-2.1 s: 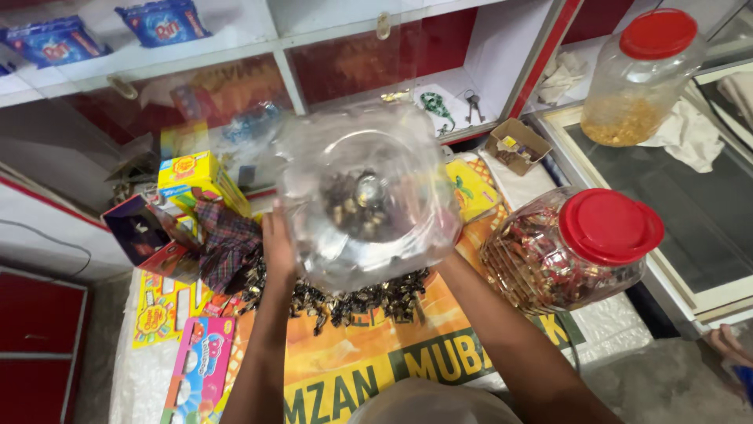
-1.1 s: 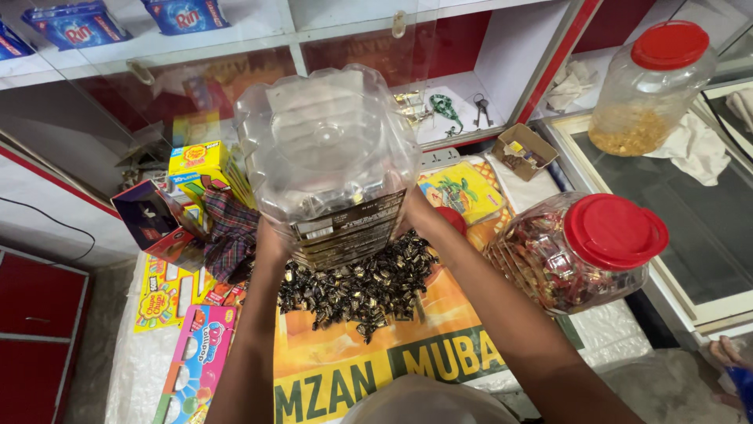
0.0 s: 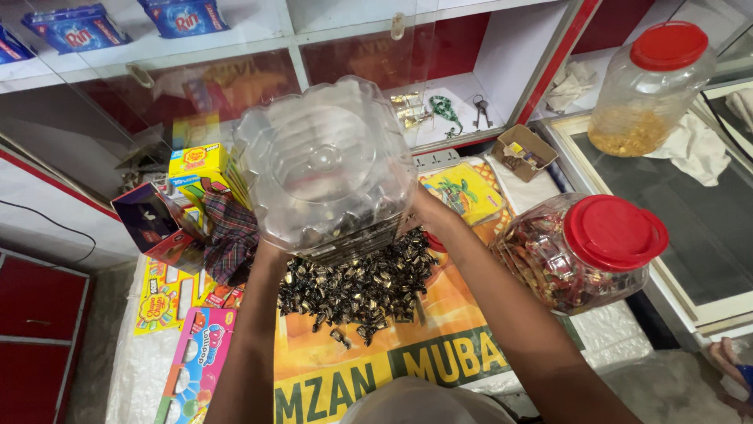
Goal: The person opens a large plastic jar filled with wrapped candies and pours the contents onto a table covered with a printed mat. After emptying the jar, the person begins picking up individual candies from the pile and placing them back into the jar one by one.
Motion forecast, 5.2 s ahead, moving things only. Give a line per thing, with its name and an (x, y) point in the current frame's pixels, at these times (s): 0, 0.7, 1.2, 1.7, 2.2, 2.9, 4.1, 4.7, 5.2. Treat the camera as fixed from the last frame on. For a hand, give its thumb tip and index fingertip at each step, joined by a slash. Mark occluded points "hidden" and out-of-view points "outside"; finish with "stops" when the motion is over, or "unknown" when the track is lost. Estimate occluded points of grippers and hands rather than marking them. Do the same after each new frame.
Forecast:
clear plastic Melody jar: (327, 174) (336, 218) (296, 253) (248, 283) (212, 324) (207, 347) (178, 348) (183, 341) (185, 340)
left hand: (300, 215)/(304, 215) (239, 198)/(275, 199) (210, 207)/(212, 184) (184, 227)/(165, 209) (188, 311)/(158, 267) (171, 338)/(124, 296) (100, 311)/(101, 296) (156, 286)/(135, 268) (145, 287)/(133, 272)
right hand: (400, 163)/(398, 170) (370, 170)/(350, 191) (333, 167)/(313, 183) (266, 218)/(265, 188) (228, 294)/(230, 244) (234, 322)/(236, 273) (176, 305)/(144, 280) (175, 287)/(147, 271) (182, 291)/(149, 274)

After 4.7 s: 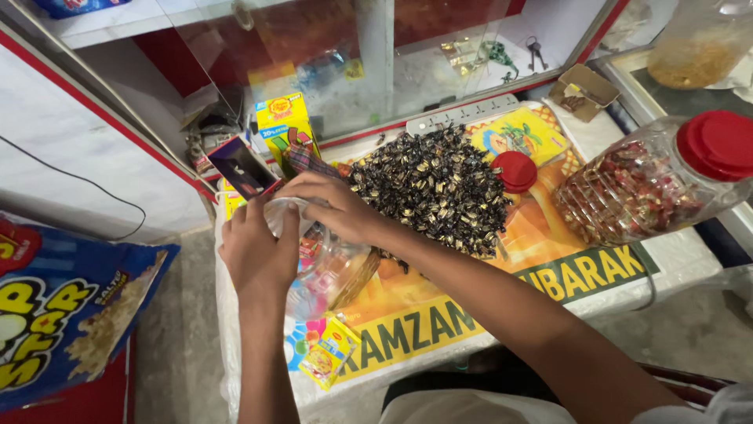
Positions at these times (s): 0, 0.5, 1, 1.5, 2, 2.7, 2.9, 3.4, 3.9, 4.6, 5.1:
right hand: (306, 210)/(280, 196) (312, 214)/(281, 198) (314, 213)/(286, 199) (316, 214)/(288, 198) (320, 212)/(293, 194) (321, 211)/(296, 193) (319, 210)/(295, 194) (323, 212)/(298, 196) (322, 210)/(295, 194) (317, 208)/(292, 194) (315, 205)/(293, 192)

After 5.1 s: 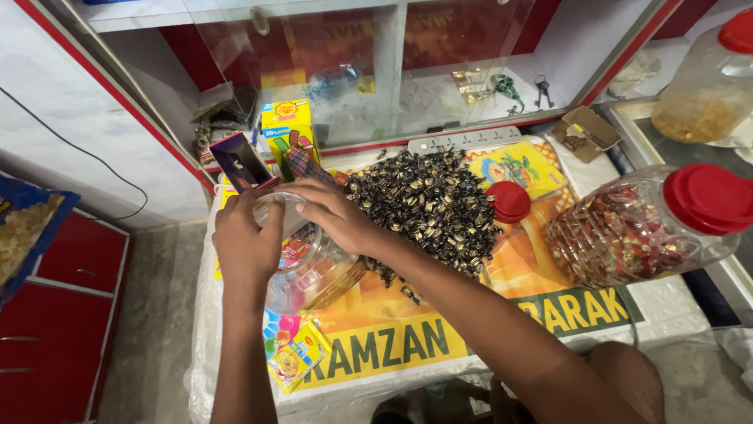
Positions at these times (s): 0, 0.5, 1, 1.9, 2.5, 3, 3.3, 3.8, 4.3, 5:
clear plastic Melody jar: (306, 256) (307, 257) (306, 262) (313, 269) (327, 283) (336, 283) (340, 278) (335, 279) (339, 280) (327, 283)
left hand: (277, 200)/(264, 193) (277, 196)/(260, 191) (281, 202)/(258, 197) (282, 215)/(266, 207) (324, 266)/(286, 241) (336, 272)/(286, 245) (333, 267)/(286, 240) (328, 269)/(284, 237) (327, 267)/(289, 237) (343, 281)/(277, 240)
right hand: (299, 207)/(280, 192) (299, 206)/(283, 186) (299, 210)/(280, 192) (316, 217)/(295, 202) (319, 269)/(310, 217) (325, 259)/(316, 210) (322, 243)/(312, 205) (316, 238)/(304, 200) (329, 243)/(315, 205) (325, 248)/(316, 209)

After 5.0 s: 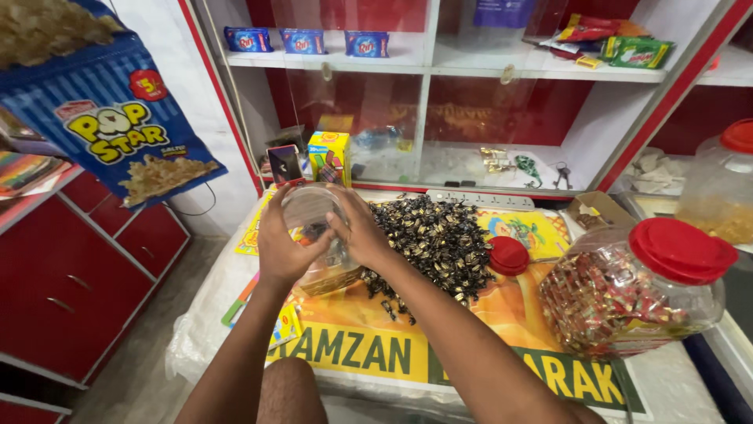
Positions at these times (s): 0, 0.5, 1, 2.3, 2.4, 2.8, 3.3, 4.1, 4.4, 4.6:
clear plastic Melody jar: (320, 240) (324, 255) (320, 257) (331, 260) (328, 259) (325, 260) (333, 257) (318, 266) stops
left hand: (330, 235)/(290, 188) (327, 255)/(293, 194) (318, 253)/(292, 186) (340, 250)/(294, 205) (339, 251)/(294, 204) (339, 252)/(293, 202) (348, 250)/(289, 190) (420, 293)/(414, 278) (416, 301)/(417, 291) (419, 311)/(418, 298)
right hand: (326, 216)/(328, 189) (335, 252)/(321, 192) (332, 242)/(333, 194) (411, 276)/(406, 260) (417, 285)/(412, 268) (427, 309)/(417, 283) (432, 313)/(424, 296) (422, 286)/(425, 274) (426, 297)/(428, 285) (423, 302)/(427, 285)

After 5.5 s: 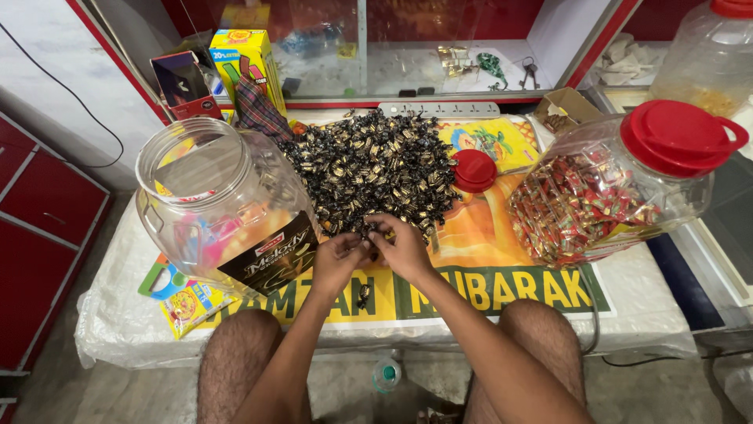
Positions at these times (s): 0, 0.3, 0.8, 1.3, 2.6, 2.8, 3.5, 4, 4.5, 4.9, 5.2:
clear plastic Melody jar: (228, 212) (228, 212) (228, 212) (228, 212) (228, 212) (228, 212) (228, 212) (257, 226) (249, 230) (250, 223) (254, 220)
handful of black and gold candies: (366, 237) (366, 237) (366, 239) (364, 237) (210, 139) (212, 136) hidden hidden hidden hidden hidden
left hand: (364, 245)/(365, 237) (364, 242)/(365, 237) (363, 241)/(364, 234) (360, 243)/(361, 237) (197, 139)/(184, 112) (203, 140)/(190, 114) (210, 148)/(201, 109) (222, 160)/(208, 127) (175, 165)/(188, 134) (175, 161)/(185, 129) (186, 157)/(190, 126)
right hand: (372, 236)/(366, 221) (375, 230)/(369, 227) (371, 232)/(365, 222) (367, 235)/(365, 224) (226, 143)/(224, 128) (225, 141)/(223, 130) (265, 166)/(253, 140) (242, 168)/(238, 155) (226, 175)/(232, 163) (215, 173)/(227, 162) (220, 165)/(233, 143)

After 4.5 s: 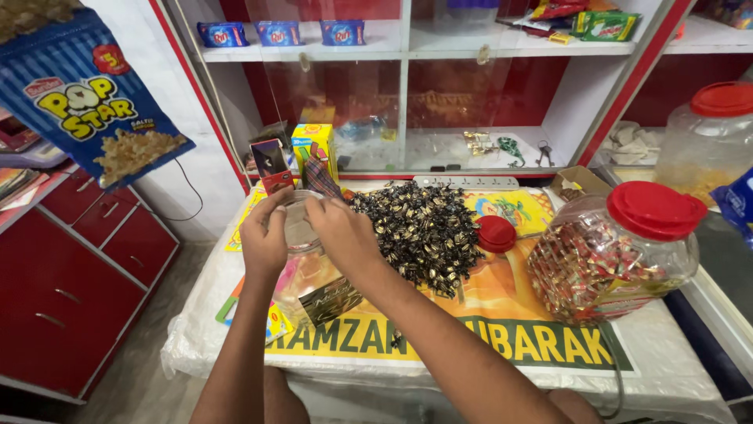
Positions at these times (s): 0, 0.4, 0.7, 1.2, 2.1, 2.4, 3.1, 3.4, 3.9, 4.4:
clear plastic Melody jar: (315, 261) (317, 256) (320, 255) (320, 250) (321, 250) (320, 254) (322, 247) stops
small bunch of black and gold candies: hidden hidden hidden (384, 227) (380, 181) (314, 188) hidden hidden hidden hidden
small bunch of black and gold candies: hidden hidden hidden hidden hidden hidden (398, 203) (405, 206) (386, 158) (348, 178)
left hand: (279, 210)/(288, 191) (279, 208)/(286, 188) (286, 206)/(289, 186) (281, 202)/(287, 183) (310, 207)/(293, 179) (327, 220)/(289, 179) (324, 215)/(288, 179) (321, 211)/(288, 176) stops
right hand: (311, 218)/(316, 210) (305, 216)/(314, 210) (309, 211)/(319, 197) (385, 246)/(381, 230) (364, 186)/(368, 181) (301, 198)/(302, 183) (394, 218)/(396, 196) (406, 227)/(401, 212) (370, 161)/(372, 156) (329, 180)/(331, 174)

